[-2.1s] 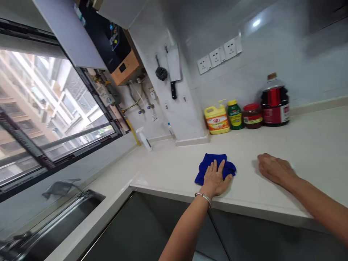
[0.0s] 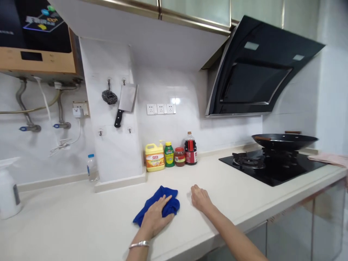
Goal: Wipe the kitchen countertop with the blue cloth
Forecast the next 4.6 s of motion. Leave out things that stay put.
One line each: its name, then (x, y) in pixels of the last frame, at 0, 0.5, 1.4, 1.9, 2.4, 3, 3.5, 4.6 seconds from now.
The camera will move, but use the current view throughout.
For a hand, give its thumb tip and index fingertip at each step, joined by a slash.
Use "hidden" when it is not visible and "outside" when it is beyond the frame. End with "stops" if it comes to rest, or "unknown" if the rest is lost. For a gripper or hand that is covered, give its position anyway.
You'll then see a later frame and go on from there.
blue cloth: (158, 205) (159, 206) (182, 208) (195, 194) (259, 190) (244, 181) (208, 171) (160, 179)
left hand: (170, 216)/(169, 197) (171, 215)/(169, 196) (148, 201)/(150, 198) (151, 200)/(152, 200) (165, 212)/(157, 201) (167, 207)/(163, 197) (163, 201)/(164, 195) (160, 194)/(161, 200)
right hand: (196, 196)/(193, 194) (171, 212)/(168, 197) (197, 192)/(191, 179) (182, 200)/(182, 186) (240, 187)/(239, 180) (226, 176)/(229, 172) (196, 171)/(199, 166) (151, 187)/(148, 180)

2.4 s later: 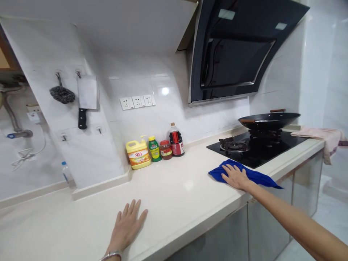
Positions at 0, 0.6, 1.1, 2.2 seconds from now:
blue cloth: (241, 175) (228, 167) (194, 162) (145, 178)
left hand: (145, 213)/(139, 202) (147, 207)/(146, 196) (144, 201)/(147, 194) (139, 195)/(143, 200)
right hand: (223, 175)/(223, 167) (210, 165)/(214, 160) (182, 164)/(186, 158) (135, 187)/(132, 180)

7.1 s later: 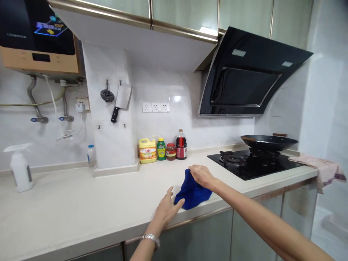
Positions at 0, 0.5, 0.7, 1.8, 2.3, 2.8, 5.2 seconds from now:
blue cloth: (193, 191) (171, 173) (159, 176) (173, 183) (174, 199) (173, 179) (217, 190)
left hand: (182, 202)/(173, 189) (155, 157)/(152, 158) (144, 155)/(137, 160) (149, 191)/(151, 189) (152, 209)/(148, 216) (148, 171)/(146, 176) unknown
right hand: (192, 171)/(189, 172) (193, 150)/(190, 149) (187, 146)/(183, 146) (194, 174)/(188, 174) (197, 209)/(197, 206) (198, 173)/(194, 174) (210, 187)/(209, 180)

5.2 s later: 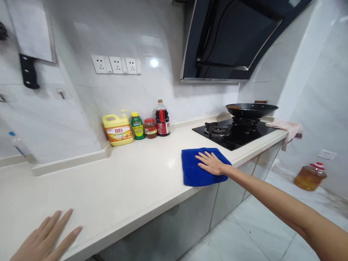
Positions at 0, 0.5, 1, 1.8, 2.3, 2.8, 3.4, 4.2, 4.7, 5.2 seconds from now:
blue cloth: (203, 166) (202, 148) (169, 151) (105, 210) (189, 178) (214, 153) (144, 163) (35, 226) (112, 192) (106, 194)
right hand: (197, 165)/(195, 157) (195, 146)/(197, 141) (159, 149)/(164, 144) (90, 223)/(94, 202) (184, 178)/(178, 168) (204, 150)/(207, 145) (132, 162)/(140, 155) (2, 245)/(11, 225) (100, 196)/(105, 183) (95, 206)/(92, 195)

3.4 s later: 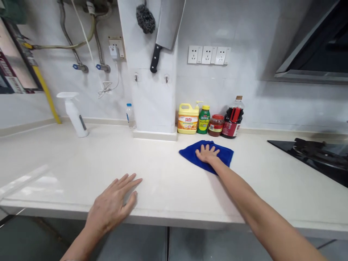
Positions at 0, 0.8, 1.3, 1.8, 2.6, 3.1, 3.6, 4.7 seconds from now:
blue cloth: (207, 155) (136, 168) (183, 171) (180, 169) (134, 156) (145, 171) (201, 183) (233, 164)
left hand: (136, 193)/(141, 179) (127, 192)/(130, 192) (126, 194)/(130, 192) (127, 194)/(129, 197) (125, 196)/(127, 201) (121, 192)/(123, 196) (182, 176)/(181, 173) (226, 160)/(222, 152)
right hand: (197, 150)/(203, 145) (124, 171)/(125, 161) (177, 169)/(177, 159) (173, 175)/(168, 164) (123, 160)/(126, 152) (136, 179)/(137, 166) (197, 190)/(188, 176) (236, 163)/(232, 154)

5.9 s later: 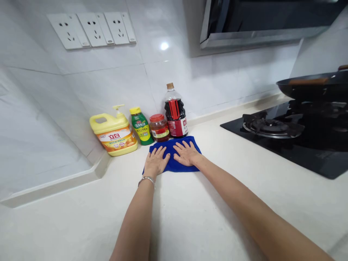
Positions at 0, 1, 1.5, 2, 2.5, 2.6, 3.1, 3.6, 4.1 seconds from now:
blue cloth: (172, 155) outside (154, 254) (139, 211) (138, 177) (138, 176) (133, 170) (143, 165) (191, 155)
left hand: (169, 154)/(165, 148) outside/(154, 239) outside/(134, 232) unknown
right hand: (173, 155)/(174, 147) outside/(173, 228) outside/(152, 219) (137, 219)/(141, 193) (137, 179)/(139, 166) (136, 177)/(139, 164) (134, 168)/(136, 159) (143, 166)/(143, 157) (195, 155)/(190, 146)

